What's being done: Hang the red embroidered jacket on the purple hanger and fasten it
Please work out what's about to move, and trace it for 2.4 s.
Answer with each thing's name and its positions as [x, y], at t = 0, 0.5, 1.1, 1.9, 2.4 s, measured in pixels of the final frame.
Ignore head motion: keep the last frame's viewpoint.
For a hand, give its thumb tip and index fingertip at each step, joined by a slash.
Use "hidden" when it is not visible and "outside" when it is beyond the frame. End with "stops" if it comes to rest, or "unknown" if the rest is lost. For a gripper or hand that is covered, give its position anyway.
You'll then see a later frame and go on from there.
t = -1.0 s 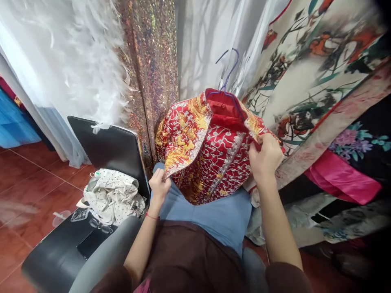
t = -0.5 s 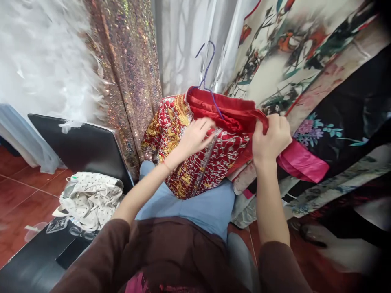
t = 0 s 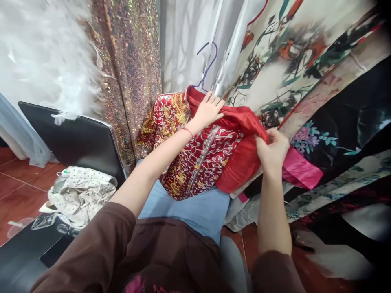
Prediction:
red embroidered jacket: [200, 143] [197, 145] [193, 140] [192, 139] [196, 136]
left hand: [223, 113]/[223, 106] [210, 108]/[217, 97] [218, 101]/[216, 99] [218, 100]/[222, 96] [165, 171]/[170, 174]
right hand: [258, 135]/[260, 140] [209, 161]/[212, 162] [190, 157]/[187, 158] [182, 147]/[182, 146] [175, 180]/[174, 181]

